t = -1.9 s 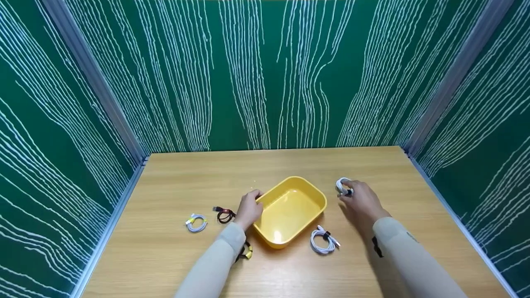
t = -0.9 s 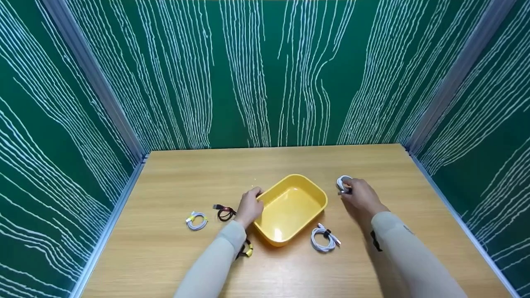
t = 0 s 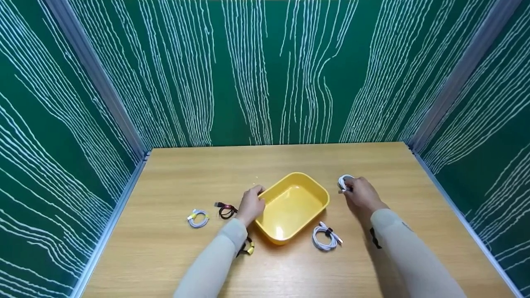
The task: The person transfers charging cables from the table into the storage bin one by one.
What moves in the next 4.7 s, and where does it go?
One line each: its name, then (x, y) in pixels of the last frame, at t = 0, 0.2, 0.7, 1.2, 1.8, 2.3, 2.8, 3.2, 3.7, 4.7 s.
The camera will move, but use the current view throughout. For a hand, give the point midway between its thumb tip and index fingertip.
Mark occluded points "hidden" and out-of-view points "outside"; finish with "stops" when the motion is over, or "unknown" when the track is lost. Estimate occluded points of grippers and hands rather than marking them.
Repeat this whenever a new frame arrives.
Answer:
coiled white charging cable with black tie: (346, 183) (347, 183) (347, 183) (348, 182) (349, 180) (349, 179) (345, 179) (343, 178) (342, 177) (336, 177)
right hand: (353, 190) (355, 190) (354, 189) (355, 189) (356, 186) (354, 186) (353, 185) (353, 185) (351, 183) (344, 183)

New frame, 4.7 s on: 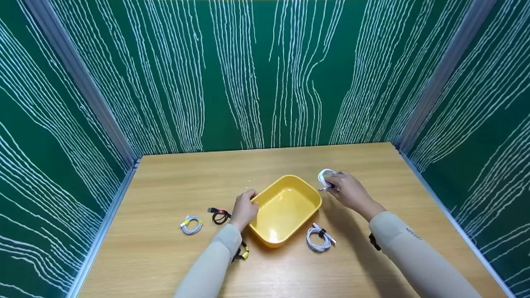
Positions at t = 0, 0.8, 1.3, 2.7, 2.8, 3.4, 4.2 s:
coiled white charging cable with black tie: (327, 178) (320, 181) (315, 183) (309, 189) (308, 189) (303, 193) (296, 199)
right hand: (335, 184) (329, 186) (325, 189) (318, 195) (317, 196) (312, 201) (306, 208)

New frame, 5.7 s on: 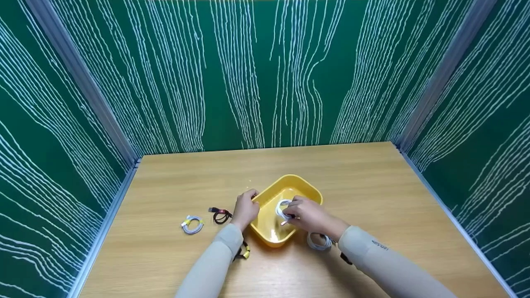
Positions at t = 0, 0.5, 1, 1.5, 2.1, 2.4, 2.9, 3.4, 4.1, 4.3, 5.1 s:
coiled white charging cable with black tie: (285, 209) (281, 213) (277, 216) (273, 219) (271, 223) (271, 226) (271, 229) stops
right hand: (296, 219) (292, 222) (290, 226) (287, 228) (286, 232) (285, 233) (285, 236) (287, 236) (286, 227) (286, 224) (290, 214)

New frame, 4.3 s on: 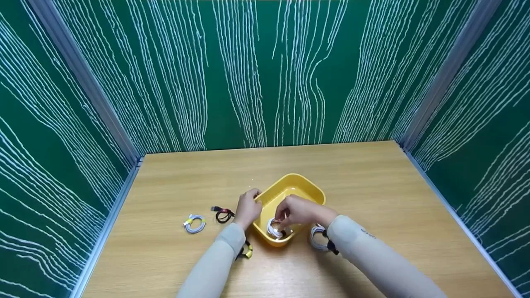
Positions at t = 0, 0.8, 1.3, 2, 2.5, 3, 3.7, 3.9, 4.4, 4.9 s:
right hand: (289, 223) (293, 213) (298, 211) (306, 210) (312, 210) (318, 210) (326, 211) (327, 213) (331, 218) (331, 223)

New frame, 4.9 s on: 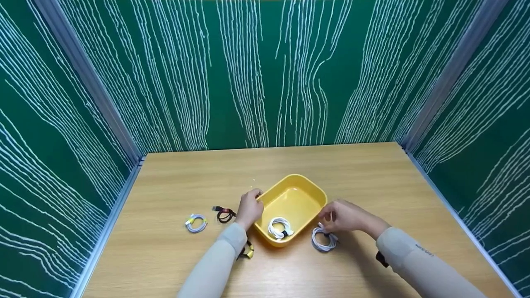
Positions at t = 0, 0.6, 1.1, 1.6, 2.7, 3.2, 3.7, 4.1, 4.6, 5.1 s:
coiled white charging cable with black tie: (324, 238) (324, 238) (324, 238) (324, 238) (326, 238) (329, 236) (333, 233) (337, 227) (341, 220) (341, 215)
right hand: (332, 224) (333, 229) (333, 233) (334, 233) (333, 231) (335, 230) (340, 225) (343, 220) (349, 213) (349, 207)

